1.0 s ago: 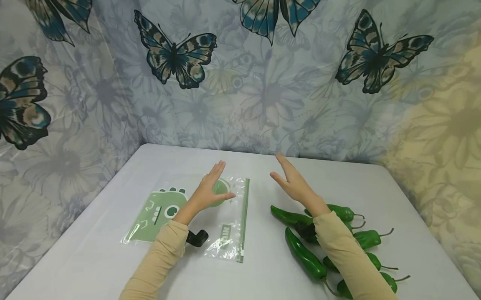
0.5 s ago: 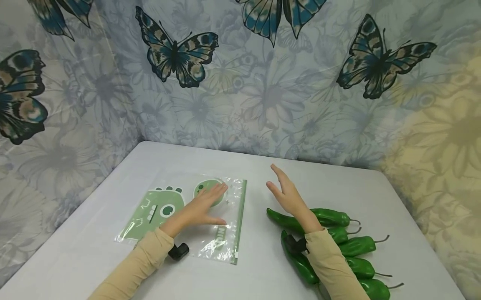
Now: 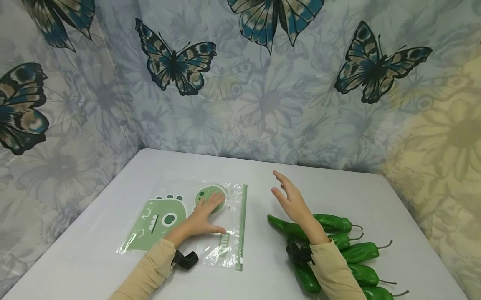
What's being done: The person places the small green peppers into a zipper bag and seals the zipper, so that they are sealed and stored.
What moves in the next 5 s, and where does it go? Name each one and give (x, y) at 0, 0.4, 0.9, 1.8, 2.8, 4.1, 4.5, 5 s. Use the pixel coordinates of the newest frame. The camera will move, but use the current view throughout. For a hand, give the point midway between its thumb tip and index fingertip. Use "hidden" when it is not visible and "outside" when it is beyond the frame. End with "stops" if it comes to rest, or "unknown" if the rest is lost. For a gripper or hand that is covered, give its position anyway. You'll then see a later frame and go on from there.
left hand: (232, 214) (232, 219) (233, 222) (235, 221) (243, 223) stops
right hand: (279, 179) (286, 182) (285, 183) (260, 199) (236, 204) (248, 214) (252, 215) (251, 221)

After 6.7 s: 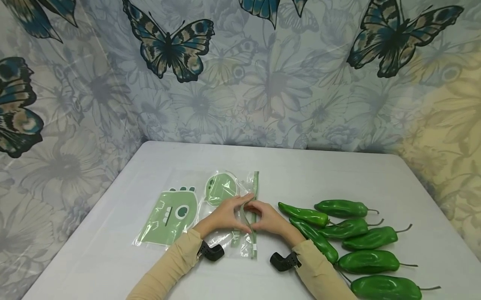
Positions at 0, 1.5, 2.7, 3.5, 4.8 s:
left hand: (259, 214) (242, 196) (243, 194) (239, 193) (224, 182)
right hand: (251, 218) (253, 201) (254, 201) (257, 196) (297, 201)

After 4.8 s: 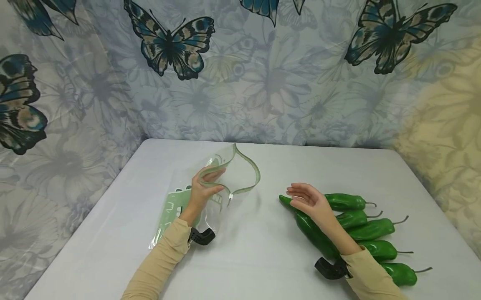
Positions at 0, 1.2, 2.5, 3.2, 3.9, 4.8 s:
right hand: (297, 195) (342, 232) (335, 243) stops

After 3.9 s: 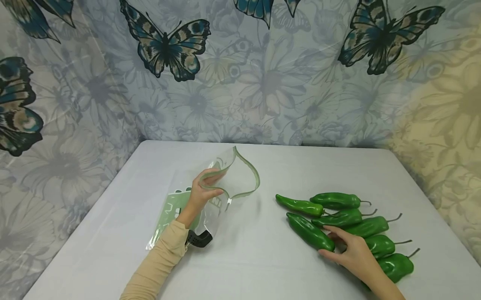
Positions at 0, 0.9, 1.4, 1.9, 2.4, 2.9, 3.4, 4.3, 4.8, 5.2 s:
green pepper: (311, 232) (310, 234) (310, 235) (309, 233) (310, 232) (311, 231) (310, 229) (313, 226) (312, 222) (314, 221)
right hand: (327, 241) (329, 242) (329, 241) (332, 237) (334, 235) (336, 232) (334, 229) (332, 224) (330, 221) (333, 221)

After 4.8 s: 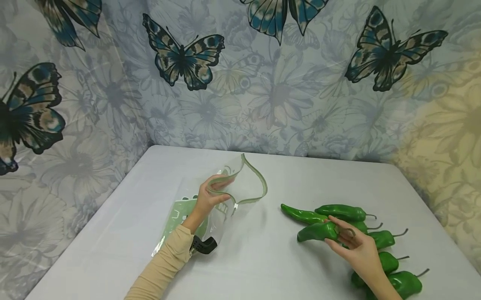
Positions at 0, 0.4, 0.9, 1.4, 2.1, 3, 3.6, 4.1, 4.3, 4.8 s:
green pepper: (318, 232) (319, 230) (317, 224) (313, 220) (305, 206) (296, 189) (287, 184) (270, 183) (268, 184) (259, 190)
right hand: (335, 230) (339, 231) (337, 225) (331, 221) (323, 201) (315, 187) (305, 183) (288, 180) (285, 180) (277, 186)

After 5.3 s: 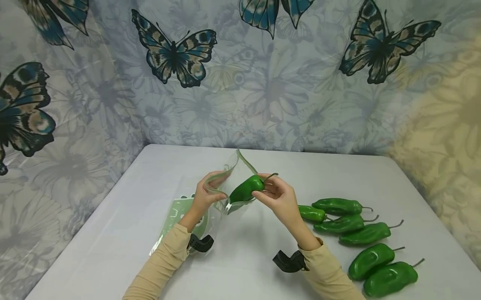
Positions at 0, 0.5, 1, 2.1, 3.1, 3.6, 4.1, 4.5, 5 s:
green pepper: (245, 191) (243, 199) (242, 201) (241, 202) (232, 209) (224, 210) stops
right hand: (262, 186) (258, 193) (258, 193) (258, 194) (256, 194) (259, 191) (263, 190) (275, 190) (290, 196)

